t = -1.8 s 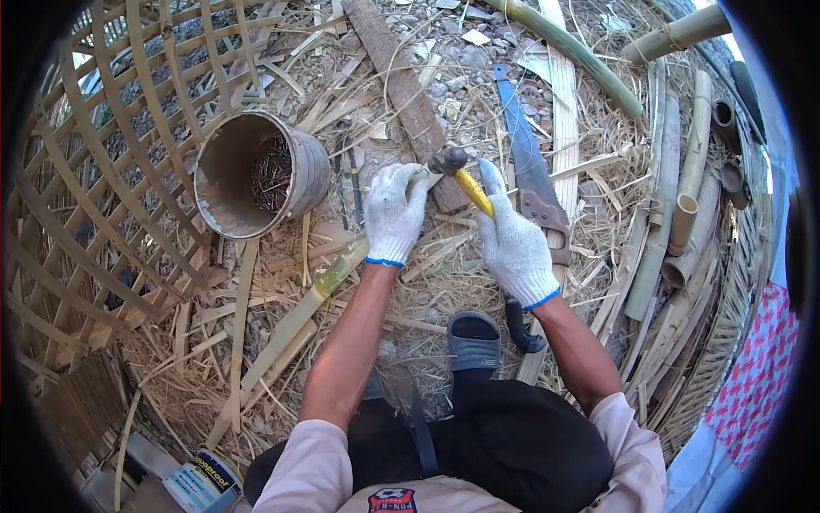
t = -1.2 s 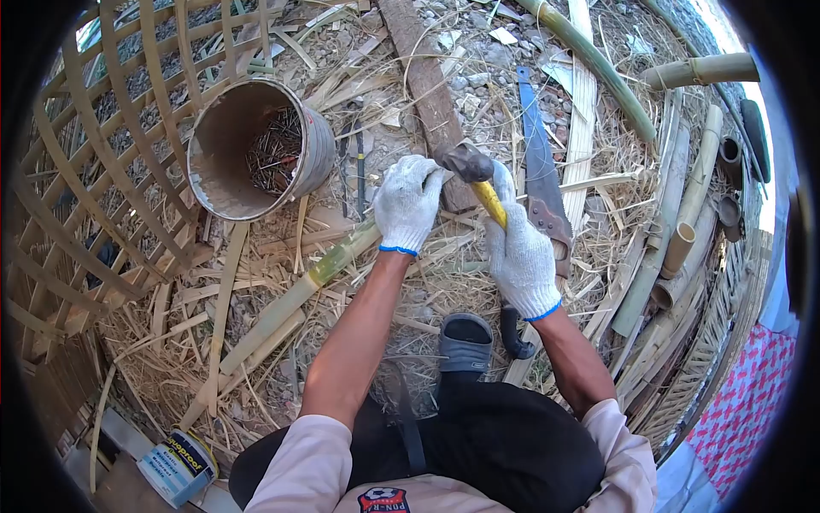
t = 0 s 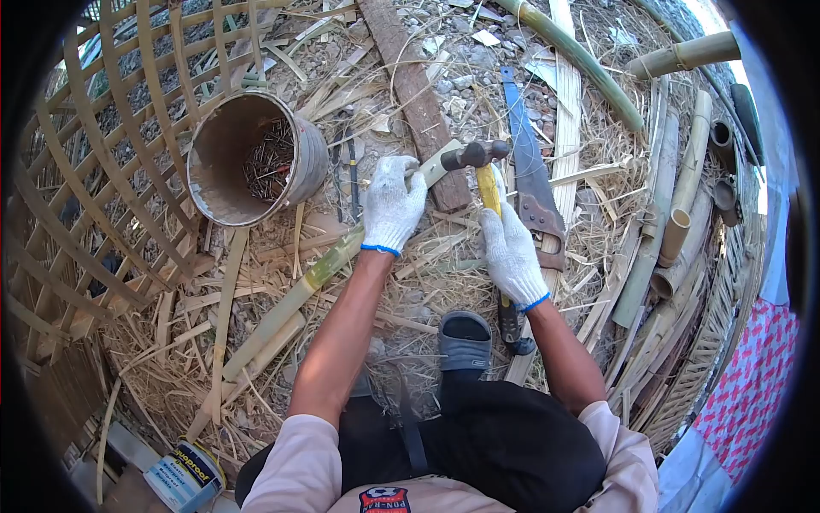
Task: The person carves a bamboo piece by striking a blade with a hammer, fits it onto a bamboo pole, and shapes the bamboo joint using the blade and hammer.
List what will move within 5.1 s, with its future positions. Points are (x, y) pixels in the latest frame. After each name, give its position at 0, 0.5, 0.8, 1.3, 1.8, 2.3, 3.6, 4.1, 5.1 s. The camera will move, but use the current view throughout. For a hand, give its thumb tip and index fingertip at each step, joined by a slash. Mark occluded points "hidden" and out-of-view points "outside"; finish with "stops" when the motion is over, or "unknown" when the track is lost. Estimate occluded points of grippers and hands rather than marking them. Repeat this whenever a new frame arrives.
yellow-handled hammer: (489, 195) (480, 192) (493, 234) (491, 258) (491, 258) (491, 258) hidden (479, 230) (476, 223)
long green split bamboo strip: (325, 267) (323, 270) (318, 272) (358, 213) (104, 382) (232, 300) (278, 331) (290, 325) (316, 291)
left hand: (418, 175)/(414, 166) (420, 178)/(407, 171) (396, 211)/(395, 178) (389, 195)/(391, 176) unknown
right hand: (484, 217)/(501, 173) (475, 211)/(488, 178) (489, 256)/(500, 238) (416, 274)/(423, 241) (331, 386)/(316, 336) (420, 180)/(418, 169) (417, 159)/(424, 158) (497, 208)/(486, 214) (454, 237)/(463, 214)

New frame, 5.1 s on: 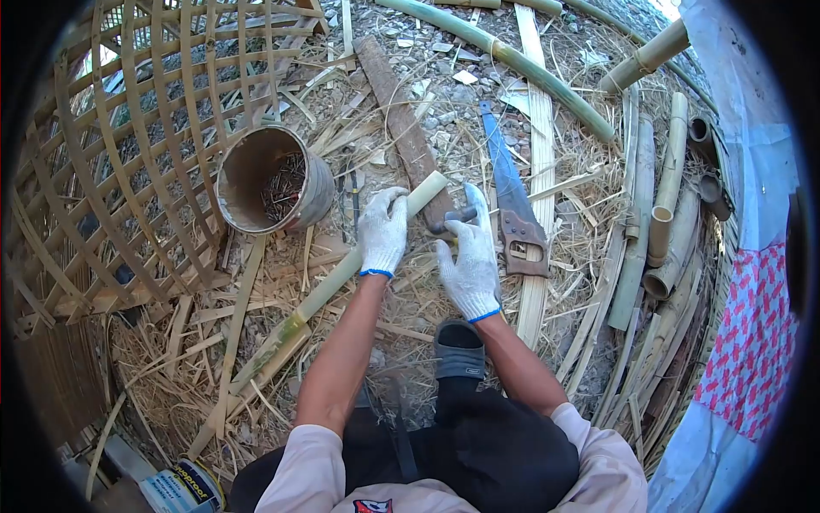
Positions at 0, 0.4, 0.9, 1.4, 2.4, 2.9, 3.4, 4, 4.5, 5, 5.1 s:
yellow-handled hammer: (459, 233) (471, 246) (462, 213) (446, 201) (451, 200) (468, 208) (474, 191) (479, 193) (475, 208) (465, 209) (457, 204)
left hand: (400, 198)/(402, 193) (410, 190)/(408, 186) (419, 195)/(419, 186) (422, 196)/(418, 189) (426, 197)/(420, 190) (422, 195)/(421, 188) (426, 193)/(423, 189) (425, 199)/(422, 194) (421, 193)/(417, 188) (416, 199)/(412, 195) (414, 200)/(410, 198)
right hand: (440, 246)/(446, 225) (465, 259)/(476, 233) (463, 228)/(466, 188) (453, 221)/(443, 179) (453, 223)/(444, 180) (469, 226)/(472, 181) (472, 206)/(478, 162) (473, 210)/(481, 174) (474, 223)/(480, 183) (466, 224)/(470, 182) (463, 220)/(462, 177)

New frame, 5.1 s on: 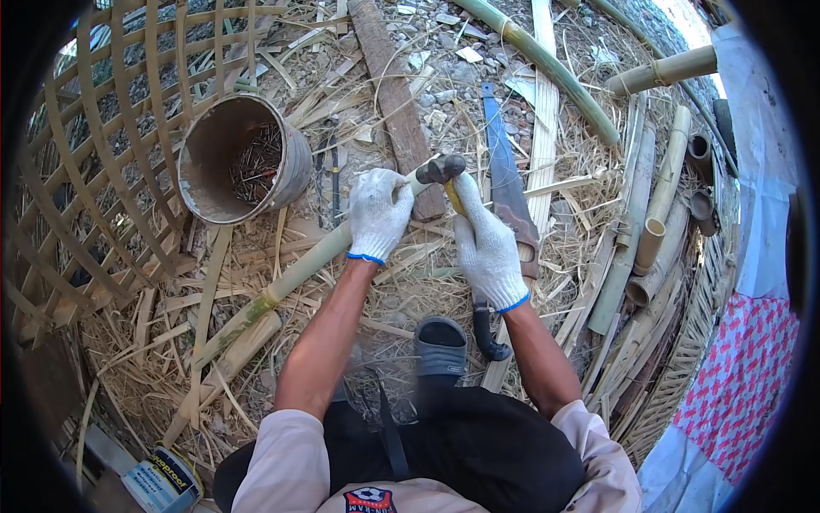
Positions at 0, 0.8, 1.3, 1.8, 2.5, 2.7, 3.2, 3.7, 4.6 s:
yellow-handled hammer: (455, 200) (418, 204) (450, 195) (451, 198) (456, 200) (455, 196) (430, 197) (430, 201) (442, 198)
right hand: (460, 218)/(465, 171) (448, 230)/(414, 184) (457, 211)/(450, 169) (455, 216)/(455, 176) (462, 216)/(464, 176) (459, 213)/(461, 171) (444, 217)/(428, 174) (447, 222)/(431, 179) (453, 217)/(443, 172)

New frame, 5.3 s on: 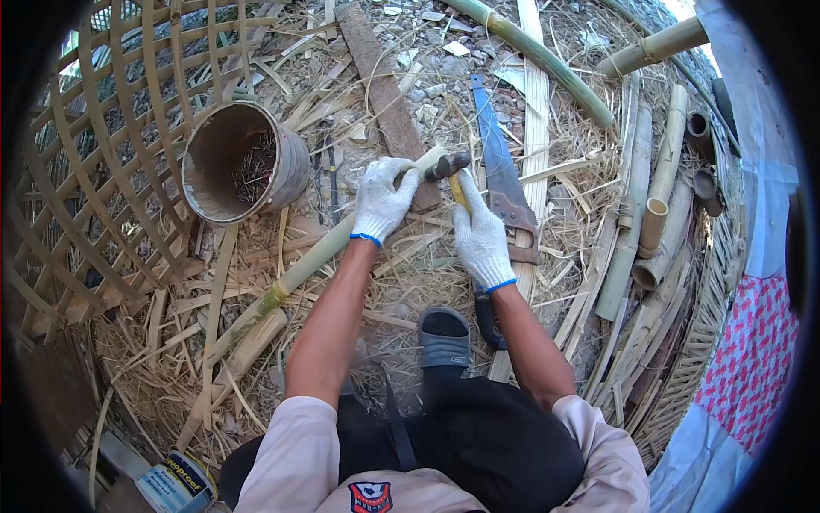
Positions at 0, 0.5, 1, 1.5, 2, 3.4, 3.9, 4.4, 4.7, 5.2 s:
yellow-handled hammer: (459, 194) (456, 207) (460, 196) (456, 193) (463, 185) (451, 200) (449, 205) (447, 205) (448, 205) (439, 190)
long green split bamboo strip: (297, 274) (302, 275) (359, 224) (326, 247) (326, 237) (307, 257) stops
right hand: (460, 209)/(464, 170) (459, 219)/(467, 179) (458, 208)/(466, 166) (460, 202)/(458, 165) (459, 189)/(464, 156) (450, 214)/(464, 177) (445, 220)/(461, 180) (442, 218)/(458, 183) (443, 218)/(459, 185) (439, 210)/(450, 166)

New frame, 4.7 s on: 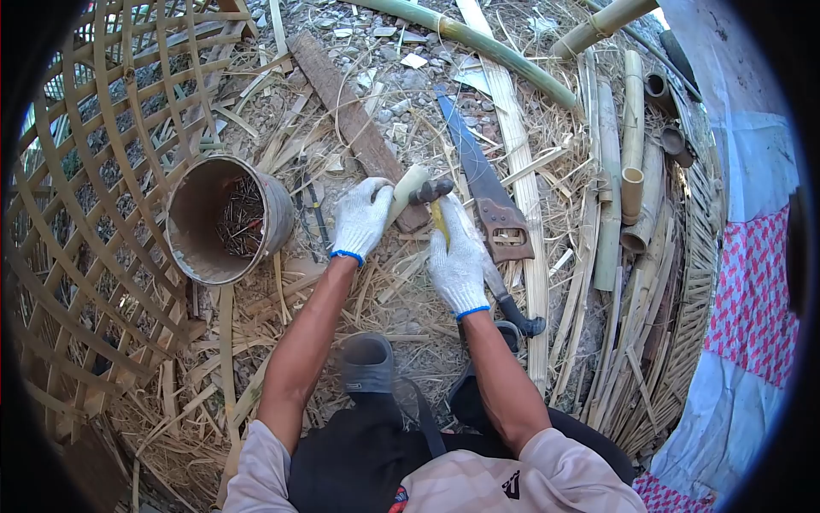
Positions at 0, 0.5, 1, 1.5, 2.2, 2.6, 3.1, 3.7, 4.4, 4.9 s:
yellow-handled hammer: (439, 221) (432, 211) (422, 209) (425, 210) (423, 213) (427, 213) (426, 212) (439, 218) (441, 209) (441, 205)
left hand: (389, 189)/(387, 188) (392, 199)/(390, 190) (402, 201)/(396, 197) (401, 203)/(395, 199) (388, 207)/(385, 207) (385, 204)/(385, 202) (385, 194)/(383, 191) (380, 199)/(379, 192) (390, 194)/(391, 186) (393, 194)/(391, 185)
right hand: (437, 234)/(446, 199) (434, 230)/(438, 185) (432, 225)/(424, 178) (432, 227)/(429, 185) (433, 232)/(430, 196) (430, 227)/(433, 184) (425, 224)/(435, 184) (439, 234)/(447, 195) (440, 223)/(449, 183) (439, 219)/(447, 176)

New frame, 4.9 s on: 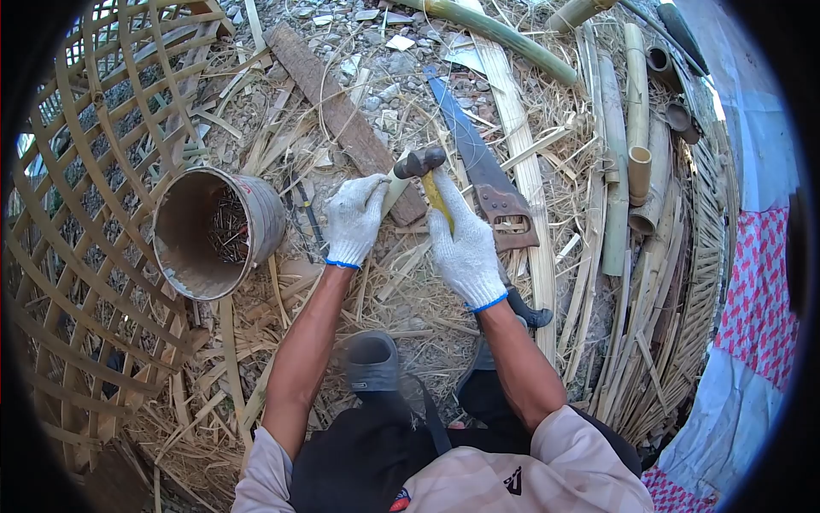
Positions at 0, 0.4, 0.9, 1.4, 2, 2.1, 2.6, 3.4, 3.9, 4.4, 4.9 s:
yellow-handled hammer: (436, 199) (424, 198) (426, 196) (430, 195) (423, 208) (421, 209) (423, 208) (422, 207) (418, 195) (422, 197) (425, 198)
long green split bamboo strip: (313, 295) (313, 298) (310, 296) (309, 294) (311, 294) (310, 296) (309, 301) (309, 301) (309, 298) (309, 299) (334, 271)
right hand: (434, 214)/(441, 167) (430, 216)/(428, 166) (432, 214)/(436, 162) (429, 209)/(433, 166) (423, 228)/(428, 183) (421, 229)/(427, 183) (423, 225)/(430, 182) (426, 224)/(428, 179) (425, 214)/(424, 166) (430, 214)/(428, 166) (430, 216)/(431, 170)

